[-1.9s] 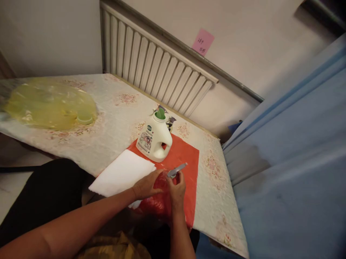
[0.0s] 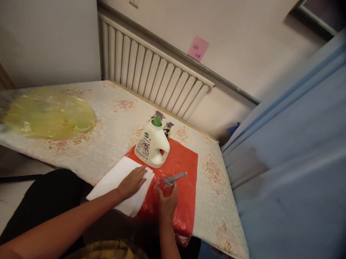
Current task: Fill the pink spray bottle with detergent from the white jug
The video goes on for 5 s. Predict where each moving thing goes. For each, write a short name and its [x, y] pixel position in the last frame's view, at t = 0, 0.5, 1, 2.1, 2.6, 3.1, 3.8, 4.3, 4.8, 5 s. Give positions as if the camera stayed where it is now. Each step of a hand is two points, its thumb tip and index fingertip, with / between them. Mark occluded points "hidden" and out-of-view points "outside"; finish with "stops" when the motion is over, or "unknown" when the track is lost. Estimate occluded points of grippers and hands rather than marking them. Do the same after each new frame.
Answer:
pink spray bottle with grey trigger: [165, 187] [164, 188] [179, 183] [181, 188] [194, 180] [202, 162] [197, 150] stops
right hand: [159, 186]/[173, 180] [169, 180]/[170, 180] [187, 175]/[186, 174] [187, 179]/[190, 181] [203, 173]/[204, 172] [209, 156]/[208, 157] [203, 145]/[203, 146] [198, 160]/[197, 156] [178, 189]/[173, 184] [180, 192]/[174, 186]

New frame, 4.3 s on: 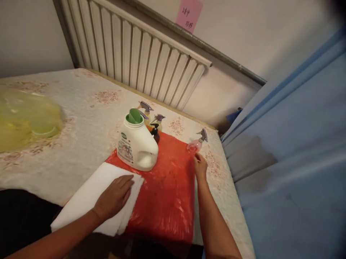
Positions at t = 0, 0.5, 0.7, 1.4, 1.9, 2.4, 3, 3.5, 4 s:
brown spray bottle with black trigger: [155, 135] [155, 135] [155, 135] [155, 135] [155, 135] [152, 130] [156, 136] [163, 145] [170, 173]
right hand: [195, 157]/[194, 152] [173, 194]/[167, 188] [175, 198]/[168, 191] [174, 197]/[169, 192] [163, 152]/[162, 146] [149, 131]/[149, 126] [157, 137]/[156, 132] [171, 139]/[171, 134] [184, 159]/[185, 157]

